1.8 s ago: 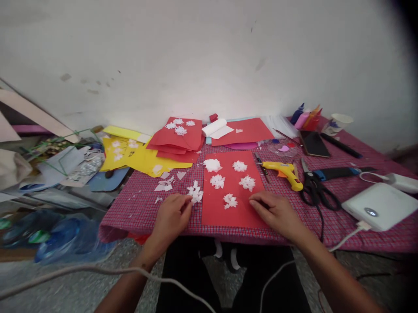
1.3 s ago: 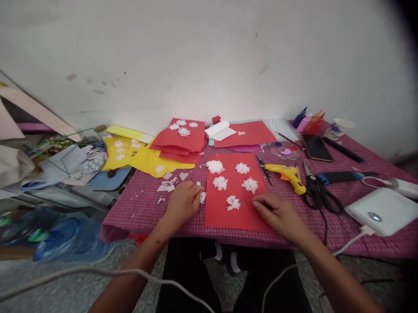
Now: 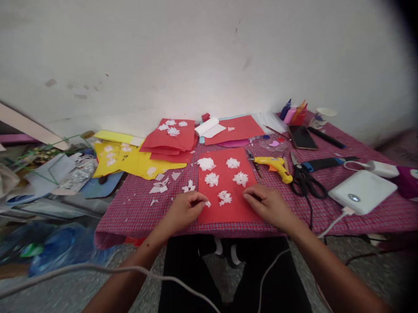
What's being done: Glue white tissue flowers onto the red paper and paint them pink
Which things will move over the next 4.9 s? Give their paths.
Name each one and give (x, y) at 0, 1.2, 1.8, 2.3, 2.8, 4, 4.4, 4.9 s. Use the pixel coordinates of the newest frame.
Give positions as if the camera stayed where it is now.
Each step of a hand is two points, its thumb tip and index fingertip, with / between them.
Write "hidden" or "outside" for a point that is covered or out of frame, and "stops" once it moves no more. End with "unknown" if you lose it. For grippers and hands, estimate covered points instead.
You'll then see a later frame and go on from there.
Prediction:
small white tissue petal: (208, 203) (211, 202) (214, 201) (217, 200) (211, 203) (214, 205) (219, 202) (221, 200)
left hand: (203, 203)/(208, 203) (212, 206)/(209, 205) (212, 202)/(211, 206) (214, 200)/(213, 205) (206, 212)/(210, 209) (211, 206)/(209, 211) (215, 202)/(213, 206) (218, 201)/(215, 206)

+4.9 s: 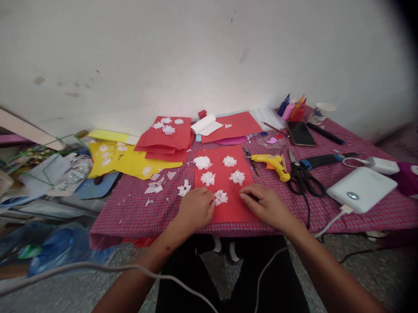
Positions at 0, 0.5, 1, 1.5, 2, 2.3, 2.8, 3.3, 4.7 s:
small white tissue petal: hidden hidden hidden (189, 186) (186, 185) (194, 196) (198, 200) (202, 210) (203, 209)
left hand: (213, 201)/(211, 205) (206, 206)/(208, 204) (183, 185)/(183, 189) (185, 188)/(186, 191) (185, 187)/(183, 186) (191, 197)/(189, 196) (194, 202)/(196, 205) (191, 212)/(200, 205) (202, 208)/(202, 209)

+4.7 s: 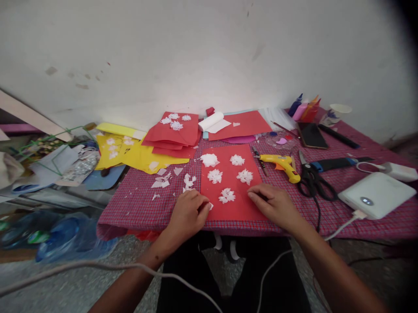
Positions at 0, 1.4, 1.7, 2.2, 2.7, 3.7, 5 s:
small white tissue petal: (210, 206) (220, 195) (220, 195) (220, 195) (220, 194) (221, 196) hidden
left hand: (209, 205)/(208, 206) (216, 196)/(215, 198) (217, 195)/(219, 195) (217, 194)/(221, 193) (214, 195)/(221, 192) (220, 195)/(216, 199) (194, 178)/(190, 178)

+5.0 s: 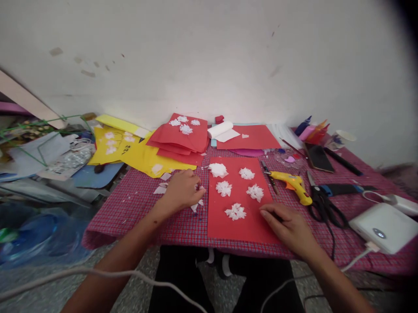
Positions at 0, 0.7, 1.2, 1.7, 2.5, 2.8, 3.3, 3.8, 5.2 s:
yellow hot glue gun: (294, 183) (293, 182) (316, 166) (251, 176) (240, 189) (241, 189) (243, 189) (243, 189) (257, 183)
small white tissue petal: (202, 188) (230, 186) (226, 186) (222, 184) stops
left hand: (202, 187)/(198, 187) (227, 189)/(226, 192) (224, 191)/(224, 196) (221, 188)/(221, 192) (221, 189)/(222, 194) (221, 189)/(221, 194) (221, 189)/(220, 194) (222, 190)/(221, 194) (222, 190)/(219, 198)
right hand: (264, 212)/(261, 215) (299, 190)/(302, 195) (308, 183)/(307, 187) (255, 185)/(258, 187) (248, 192)/(252, 192) (248, 192)/(254, 192) (252, 188)/(257, 189) (252, 189)/(256, 189) (261, 185)/(267, 188)

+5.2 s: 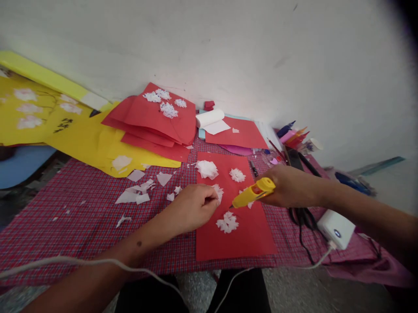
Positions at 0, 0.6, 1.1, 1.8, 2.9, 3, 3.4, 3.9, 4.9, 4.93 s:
yellow hot glue gun: (255, 191) (307, 220) (305, 225) (307, 228) stops
small white tissue petal: (217, 193) (219, 207) (222, 212) (216, 211) (219, 218) stops
left hand: (217, 201)/(212, 211) (218, 206)/(216, 210) (217, 212)/(218, 214) (210, 208)/(210, 213) (220, 215)/(214, 218) (221, 216)/(214, 219) (221, 217)/(216, 219) stops
right hand: (260, 195)/(266, 198) (293, 228)/(289, 232) (289, 232)/(284, 232) stops

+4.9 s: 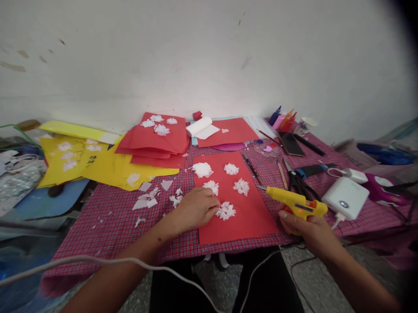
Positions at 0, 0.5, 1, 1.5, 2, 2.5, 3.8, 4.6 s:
small white tissue petal: hidden (179, 192) (179, 192) (194, 198) (202, 200) (203, 201) (219, 202) (218, 202)
left hand: (219, 208)/(216, 212) (177, 175)/(180, 177) (178, 193)/(175, 193) (191, 195)/(190, 200) (195, 202)/(198, 199) (201, 199)/(198, 203) (214, 195)/(213, 200) (212, 200)/(219, 202)

